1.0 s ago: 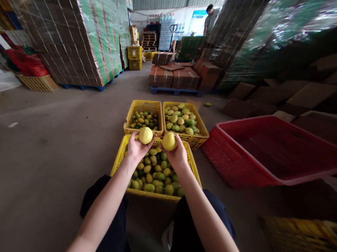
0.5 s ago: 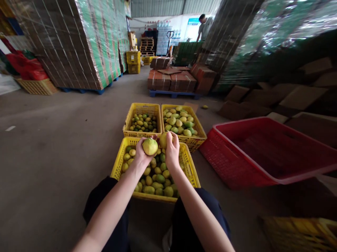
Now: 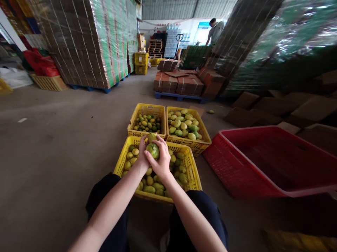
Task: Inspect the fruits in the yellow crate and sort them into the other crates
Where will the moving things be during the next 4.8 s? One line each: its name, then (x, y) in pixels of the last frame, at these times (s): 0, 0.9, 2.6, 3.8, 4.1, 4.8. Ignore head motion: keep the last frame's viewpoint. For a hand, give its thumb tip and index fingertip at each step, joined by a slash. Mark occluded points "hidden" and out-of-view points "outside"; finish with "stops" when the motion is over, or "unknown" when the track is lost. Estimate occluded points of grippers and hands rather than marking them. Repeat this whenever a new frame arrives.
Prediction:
large green-yellow lemon: (153, 150) (163, 147) (164, 139) (161, 138) stops
left hand: (148, 131)/(153, 138) (144, 131)/(154, 140) (145, 128)/(149, 131) stops
right hand: (145, 150)/(150, 142) (148, 153)/(159, 139) (170, 132)/(165, 135) (154, 145)/(161, 131) stops

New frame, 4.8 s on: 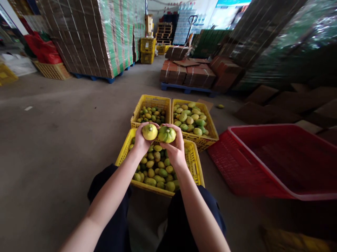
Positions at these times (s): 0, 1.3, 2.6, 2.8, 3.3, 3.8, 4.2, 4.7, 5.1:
large yellow lemon: (150, 132) (158, 129) (168, 137) (163, 130) (154, 129) (149, 129) (150, 129) (156, 132) (153, 130)
large green-yellow lemon: (167, 134) (171, 136) (180, 144) (176, 141) (176, 139) (179, 137) (176, 136) (170, 135) (168, 133)
left hand: (149, 121)/(155, 126) (167, 129)/(163, 125) (175, 145)/(177, 130) (169, 132)/(166, 124) (151, 122)/(158, 124) (146, 124)/(155, 120) (145, 123)/(149, 115) (149, 125)/(155, 122) (147, 124)/(152, 119)
right hand: (161, 142)/(167, 126) (172, 128)/(170, 130) (194, 128)/(179, 134) (187, 127)/(176, 132) (181, 128)/(178, 132) (182, 130)/(173, 130) (183, 129)/(181, 127) (182, 133)/(177, 127) (180, 132)/(174, 125)

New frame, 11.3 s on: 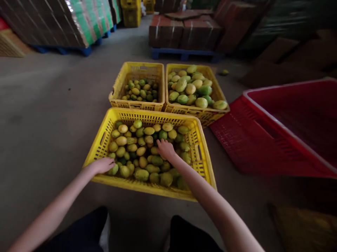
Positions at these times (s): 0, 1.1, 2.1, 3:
small yellow-green lemon: (123, 129) (124, 128) (146, 124) (146, 131)
pale yellow lemon: hidden (172, 137) (161, 125) (157, 132)
left hand: (116, 163)/(115, 167) (129, 131)/(126, 125) (151, 129)/(144, 120) (145, 123)/(149, 127)
right hand: (160, 147)/(159, 144) (172, 129)/(169, 130) (157, 129)/(162, 118) (158, 125)/(158, 129)

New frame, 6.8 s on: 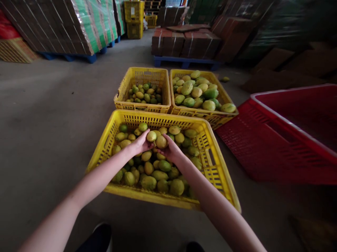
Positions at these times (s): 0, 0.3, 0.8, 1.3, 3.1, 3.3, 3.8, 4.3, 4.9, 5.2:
small yellow-green lemon: (152, 137) (154, 129) (153, 127) (150, 130) hidden hidden hidden hidden hidden hidden
small yellow lemon: hidden hidden hidden hidden hidden hidden hidden hidden (128, 145) (140, 139)
left hand: (149, 129)/(155, 135) (159, 132)/(153, 124) (152, 125)/(152, 122) (148, 124)/(155, 126) (112, 143)/(112, 137) (112, 141)/(111, 137) (112, 142)/(113, 138) (113, 142)/(113, 138) (125, 152)/(131, 142) (144, 144)/(141, 140)

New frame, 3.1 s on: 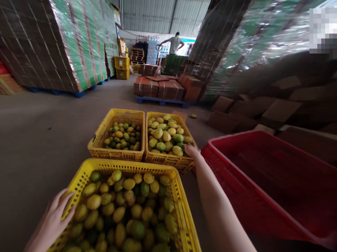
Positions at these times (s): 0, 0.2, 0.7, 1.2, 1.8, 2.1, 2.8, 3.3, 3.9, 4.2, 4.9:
small yellow lemon: hidden hidden hidden hidden (95, 197) (108, 193) hidden hidden hidden hidden hidden
oval yellow lemon: hidden hidden hidden hidden hidden (116, 200) (131, 193) (131, 193) (131, 193) (132, 191) (129, 187)
oval yellow-green lemon: hidden hidden hidden hidden hidden hidden hidden hidden (103, 224) (112, 212) (115, 182)
left hand: (71, 203)/(74, 193) (70, 201)/(73, 193) (71, 202)/(73, 195) (72, 202)/(74, 196) (89, 210)/(100, 193) (110, 200)/(109, 193) (109, 201)/(106, 201) (102, 195)/(106, 184) (104, 239)/(109, 229) (119, 205)/(110, 210) (117, 179)/(120, 175)
right hand: (185, 141)/(182, 140) (186, 145)/(182, 147) (135, 200)/(133, 196) (117, 224)/(119, 219) (127, 212)/(129, 204) (108, 205)/(114, 193) (130, 183)/(130, 184) (129, 183)/(130, 184) (129, 183)/(130, 185) (132, 183)/(129, 186) (122, 185)/(130, 183)

